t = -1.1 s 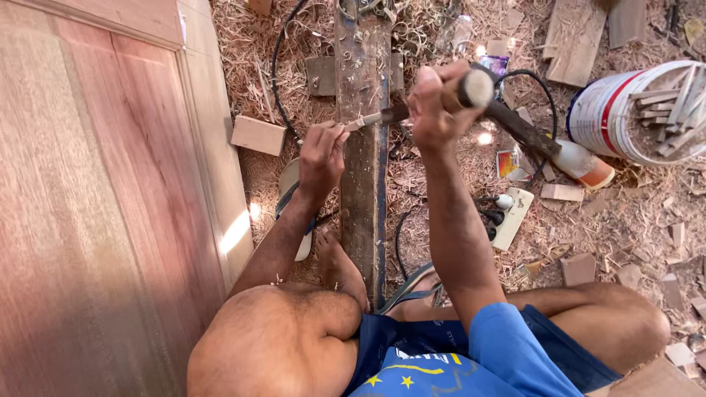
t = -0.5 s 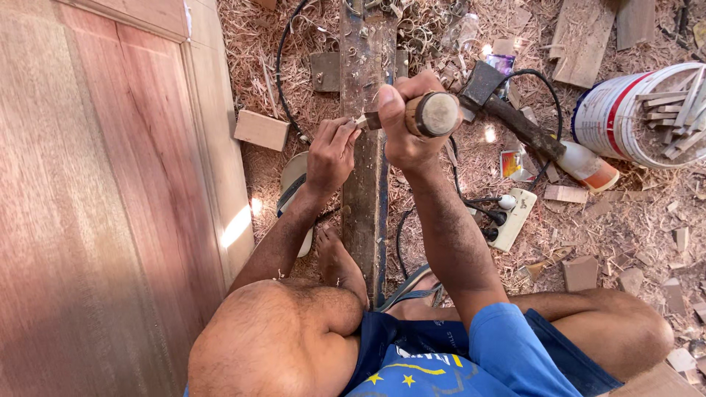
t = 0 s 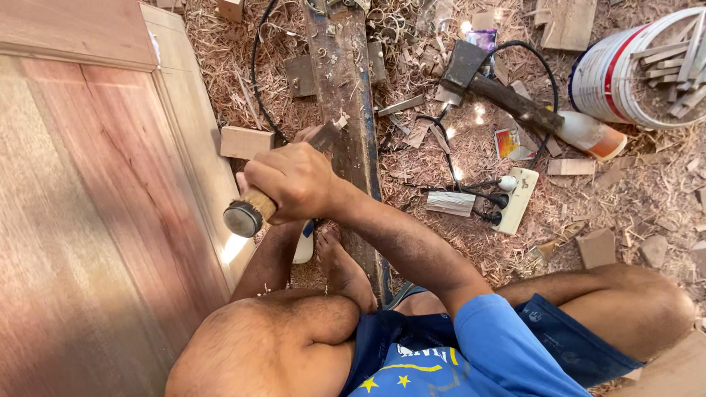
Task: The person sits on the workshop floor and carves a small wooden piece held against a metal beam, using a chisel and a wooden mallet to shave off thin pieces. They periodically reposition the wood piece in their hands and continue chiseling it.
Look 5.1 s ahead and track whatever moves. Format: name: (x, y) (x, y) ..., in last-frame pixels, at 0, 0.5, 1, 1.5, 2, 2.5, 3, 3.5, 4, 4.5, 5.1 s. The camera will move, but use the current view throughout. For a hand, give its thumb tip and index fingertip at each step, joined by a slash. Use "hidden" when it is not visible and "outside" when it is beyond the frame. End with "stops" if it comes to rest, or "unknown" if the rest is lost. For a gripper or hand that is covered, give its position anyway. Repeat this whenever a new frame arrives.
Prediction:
wooden-handled chisel: (271, 193) (279, 176) (272, 184) (269, 183) (346, 103) (356, 104) (344, 94) (362, 96) (373, 94) (366, 79) (360, 70)
small wooden peg: (339, 124) (339, 125) (341, 125) (341, 121) hidden hidden hidden hidden (336, 101) (342, 107) (342, 117)
left hand: (328, 141)/(323, 130) (327, 145)/(322, 133) (329, 154)/(322, 141) (333, 153)/(326, 141) (329, 124)/(324, 112) (333, 118)/(331, 105) (336, 121)/(336, 111) (338, 121)/(341, 108) (341, 113)/(343, 104) stops
right hand: (243, 181)/(261, 180) (242, 168)/(265, 171) (240, 175)/(258, 177) (245, 168)/(265, 172) (311, 88)/(321, 104) (319, 80)/(329, 89) (319, 76)/(333, 87) (333, 75)/(338, 88) (333, 60)/(334, 77) (337, 74)/(348, 81) (330, 76)/(336, 95)

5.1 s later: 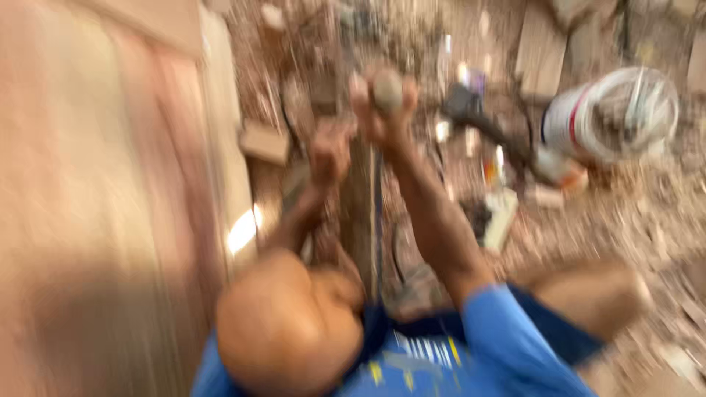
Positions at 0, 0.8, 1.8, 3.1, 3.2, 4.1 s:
wooden-handled chisel: (384, 95) (433, 119) (314, 180) (383, 123) (396, 163) (378, 163)
left hand: (355, 141)/(356, 131) (349, 156)/(348, 148) (313, 151)/(312, 152) (352, 164)/(357, 154) (354, 166)/(359, 152) (343, 174)/(347, 169)
right hand: (361, 96)/(362, 111) (413, 103)/(419, 105) (296, 171)/(306, 163) (367, 121)/(364, 130) (364, 121)/(364, 128) (356, 138)/(362, 141)

